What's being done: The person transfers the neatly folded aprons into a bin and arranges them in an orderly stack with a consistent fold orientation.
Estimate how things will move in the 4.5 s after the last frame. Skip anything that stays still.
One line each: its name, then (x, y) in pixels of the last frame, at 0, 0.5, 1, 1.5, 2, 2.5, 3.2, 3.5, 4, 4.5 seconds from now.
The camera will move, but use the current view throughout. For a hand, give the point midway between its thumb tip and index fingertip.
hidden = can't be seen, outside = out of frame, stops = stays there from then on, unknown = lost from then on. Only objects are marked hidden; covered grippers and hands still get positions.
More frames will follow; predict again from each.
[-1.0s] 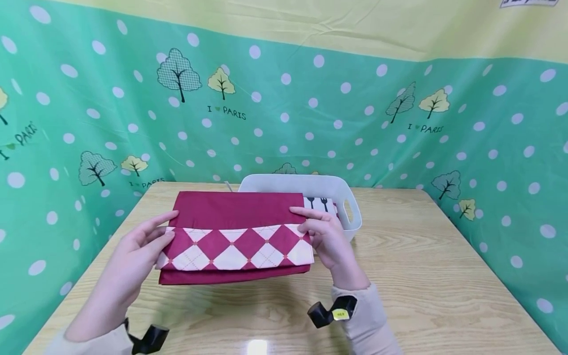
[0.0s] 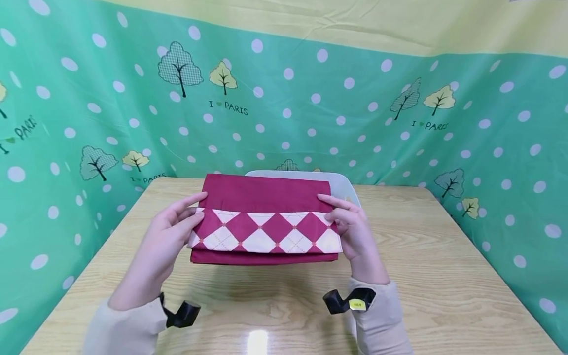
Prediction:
folded maroon apron with argyle band: (265, 219) (280, 214) (292, 211) (299, 202) (300, 195) (297, 193) stops
left hand: (197, 201) (215, 196) (227, 191) (235, 185) (238, 181) stops
right hand: (319, 206) (333, 202) (344, 198) (357, 191) (354, 186) (351, 189) (349, 191) (347, 193) (346, 189) (341, 183)

